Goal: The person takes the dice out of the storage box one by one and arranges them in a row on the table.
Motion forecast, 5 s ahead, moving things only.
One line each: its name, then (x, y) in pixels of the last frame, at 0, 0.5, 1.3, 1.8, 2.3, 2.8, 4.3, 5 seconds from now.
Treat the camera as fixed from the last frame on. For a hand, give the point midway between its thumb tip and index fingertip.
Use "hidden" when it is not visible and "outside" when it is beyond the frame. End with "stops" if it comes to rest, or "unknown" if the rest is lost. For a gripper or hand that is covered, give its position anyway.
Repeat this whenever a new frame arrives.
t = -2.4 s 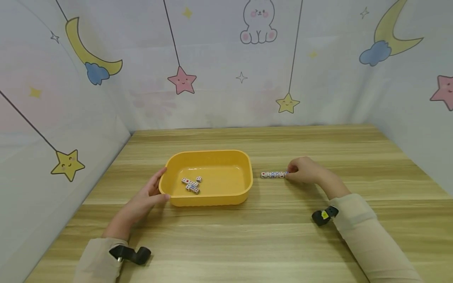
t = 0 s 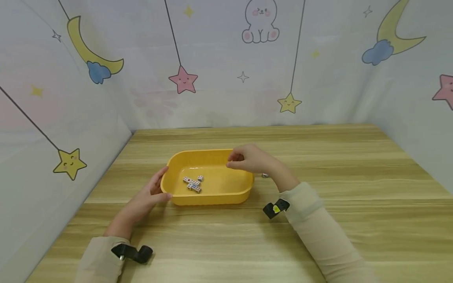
small white die: (198, 189) (198, 189) (198, 189) (198, 189) (198, 190) (197, 189) (197, 189) (205, 183)
right hand: (224, 165) (212, 171) (197, 179) (194, 185) (194, 188) (194, 188) (196, 189) (202, 183)

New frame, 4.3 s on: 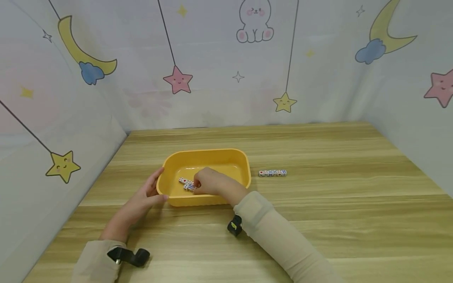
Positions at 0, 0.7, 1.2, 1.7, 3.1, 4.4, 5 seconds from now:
small white die: (194, 189) (202, 184) (211, 172) (226, 162) (281, 158) (290, 169) (288, 171)
right hand: (193, 190) (199, 184) (207, 173) (222, 164) (275, 160) (284, 169) (284, 172)

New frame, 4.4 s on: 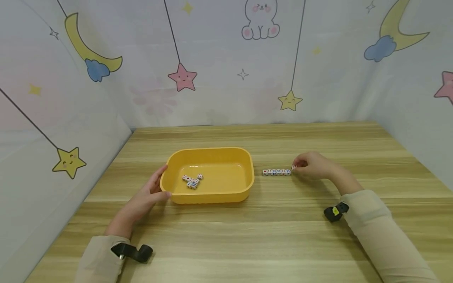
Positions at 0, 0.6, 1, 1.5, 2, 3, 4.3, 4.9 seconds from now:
right hand: (288, 169) (288, 171) (288, 172) (287, 172) (284, 162) (258, 152) (214, 164) (201, 167)

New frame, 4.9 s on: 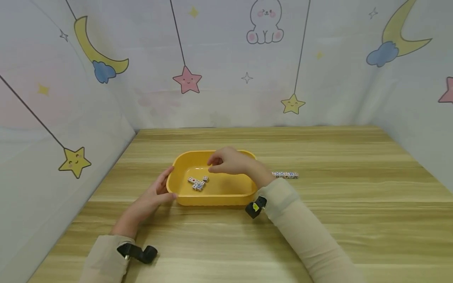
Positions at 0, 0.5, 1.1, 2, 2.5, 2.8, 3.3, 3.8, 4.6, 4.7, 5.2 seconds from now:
small white die: (206, 179) (206, 179) (206, 179) (205, 179) (206, 179) (206, 178) (206, 172) (211, 167) (235, 160) (240, 160) (268, 161)
right hand: (206, 168) (201, 171) (202, 173) (203, 177) (204, 179) (205, 178) (204, 172) (207, 169) (231, 162) (235, 162) (264, 163)

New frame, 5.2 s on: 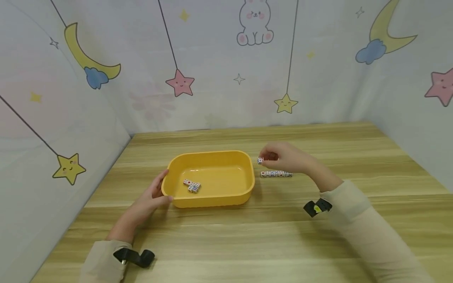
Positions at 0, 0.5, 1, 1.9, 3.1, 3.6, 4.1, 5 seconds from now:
small white die: (260, 160) (292, 162) (296, 168) (295, 172) stops
right hand: (257, 163) (285, 164) (290, 170) (289, 173) (276, 160) (254, 155) (237, 158) (205, 170)

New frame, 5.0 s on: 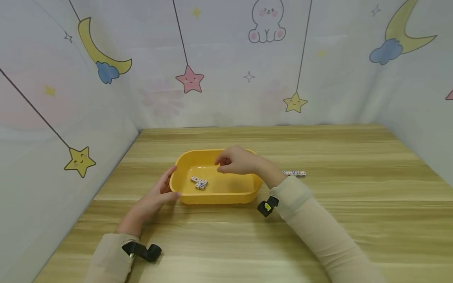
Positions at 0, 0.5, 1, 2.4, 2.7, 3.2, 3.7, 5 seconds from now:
small white die: (205, 182) (205, 182) (205, 182) (205, 182) (205, 183) (207, 181) (212, 176) (272, 158)
right hand: (213, 167) (202, 174) (202, 178) (203, 182) (203, 183) (205, 181) (209, 177) (268, 160)

